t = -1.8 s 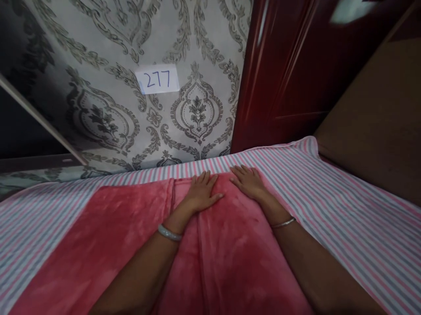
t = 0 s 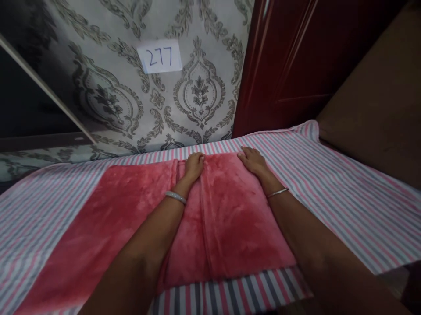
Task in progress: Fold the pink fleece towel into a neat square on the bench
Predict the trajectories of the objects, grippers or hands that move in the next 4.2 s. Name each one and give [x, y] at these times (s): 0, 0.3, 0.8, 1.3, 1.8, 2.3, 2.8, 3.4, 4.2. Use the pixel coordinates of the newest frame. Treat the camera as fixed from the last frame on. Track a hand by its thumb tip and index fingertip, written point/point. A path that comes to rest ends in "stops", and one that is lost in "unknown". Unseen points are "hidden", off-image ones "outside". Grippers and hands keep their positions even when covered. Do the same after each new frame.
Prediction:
left hand: [201, 158]/[205, 159] [201, 159]/[205, 160] [179, 171]/[181, 160] [171, 234]/[166, 210] [170, 232]/[166, 208] [170, 232]/[166, 208] [168, 231]/[165, 208] [87, 248]/[81, 227] [226, 273]/[226, 238]
right hand: [239, 153]/[240, 148] [228, 171]/[228, 158] [208, 234]/[202, 212] [207, 234]/[202, 212] [204, 266]/[207, 220] [210, 258]/[204, 227] [201, 224]/[207, 196] unknown

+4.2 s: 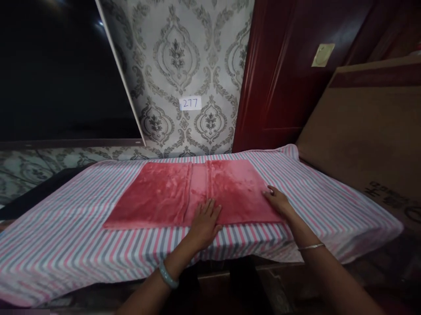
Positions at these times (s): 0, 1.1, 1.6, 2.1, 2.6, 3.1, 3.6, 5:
pink fleece towel: [199, 192] [167, 196] [168, 196] [166, 191] [173, 189] [212, 202] [214, 205] [205, 195]
left hand: [220, 224]/[222, 206] [120, 184]/[137, 183] [130, 193]/[133, 190] [128, 197]/[127, 196] [137, 193]/[138, 193] [210, 233]/[204, 222] [159, 179]/[161, 185] [161, 202]/[159, 213]

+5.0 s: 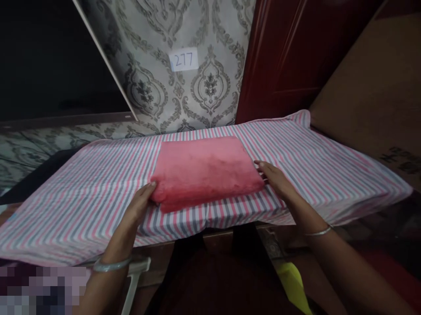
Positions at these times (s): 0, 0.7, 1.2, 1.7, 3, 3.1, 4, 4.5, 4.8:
left hand: [159, 180]/[159, 191] [163, 175]/[163, 178] [171, 184]/[167, 179] [163, 177]/[166, 179] [176, 144]/[168, 143] [174, 142]/[169, 144] [166, 183]/[160, 174] [173, 208]/[170, 188] [166, 206]/[167, 192]
right hand: [258, 164]/[253, 162] [245, 163]/[244, 157] [248, 167]/[247, 157] [243, 158]/[242, 160] [232, 139]/[232, 138] [232, 139]/[233, 137] [256, 167]/[253, 163] [256, 191]/[254, 171] [260, 189]/[253, 174]

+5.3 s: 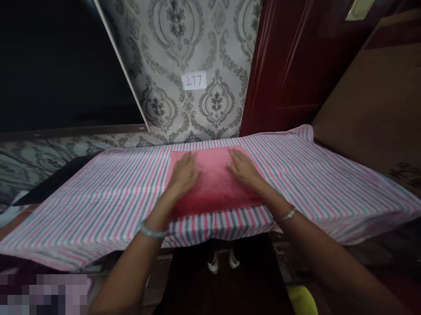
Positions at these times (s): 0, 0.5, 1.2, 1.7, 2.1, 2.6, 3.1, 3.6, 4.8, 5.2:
left hand: [196, 166]/[193, 154] [203, 167]/[197, 158] [202, 167]/[197, 158] [201, 161]/[195, 154] [193, 156]/[189, 155] [193, 156]/[189, 155] [201, 159]/[198, 159] [213, 207]/[214, 189] [221, 212]/[226, 193] [194, 206]/[193, 189]
right hand: [229, 163]/[229, 150] [218, 163]/[220, 155] [214, 151]/[215, 146] [218, 155]/[220, 153] [220, 154]/[221, 152] [227, 153]/[228, 152] [222, 155]/[220, 150] [206, 166]/[202, 158] [229, 163]/[229, 155] [188, 179]/[182, 170]

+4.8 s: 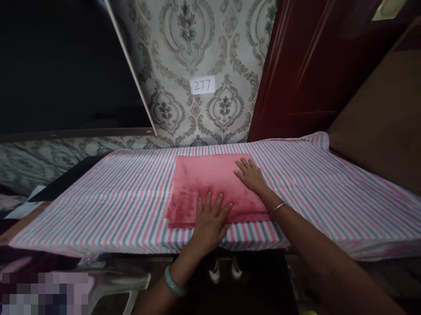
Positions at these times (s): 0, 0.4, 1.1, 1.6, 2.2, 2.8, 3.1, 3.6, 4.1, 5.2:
left hand: [225, 224]/[232, 204] [198, 216]/[198, 198] [199, 218]/[198, 202] [197, 215]/[199, 200] [223, 214]/[224, 194] [241, 196]/[245, 184] [252, 178]/[258, 169] [247, 161]/[245, 156] [247, 161]/[246, 153] [222, 163]/[224, 157]
right hand: [236, 171]/[236, 162] [193, 187]/[187, 176] [181, 168]/[181, 161] [218, 196]/[216, 181] [242, 192]/[243, 179] [243, 204]/[242, 187] [242, 205]/[241, 188] [242, 206]/[242, 188] [246, 206]/[243, 190] [219, 206]/[209, 194]

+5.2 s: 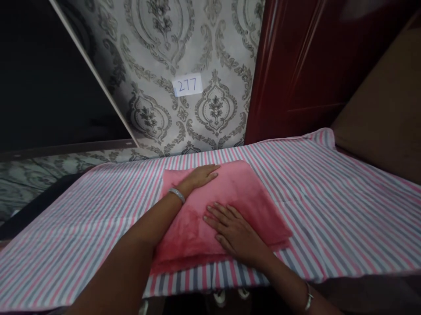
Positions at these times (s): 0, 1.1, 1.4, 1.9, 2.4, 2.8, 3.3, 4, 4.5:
left hand: [218, 174]/[220, 166] [187, 179]/[190, 172] [187, 179]/[190, 173] [192, 227]/[202, 210] [184, 188]/[185, 176] [183, 182]/[181, 172] [231, 197]/[233, 181] [223, 171]/[220, 161] [251, 177]/[251, 167]
right hand: [217, 234]/[203, 218] [178, 251]/[166, 232] [180, 248]/[169, 230] [162, 283]/[149, 257] [163, 283]/[149, 260] [161, 281]/[149, 254] [205, 245]/[194, 225] [207, 244]/[198, 223] [234, 232]/[229, 207]

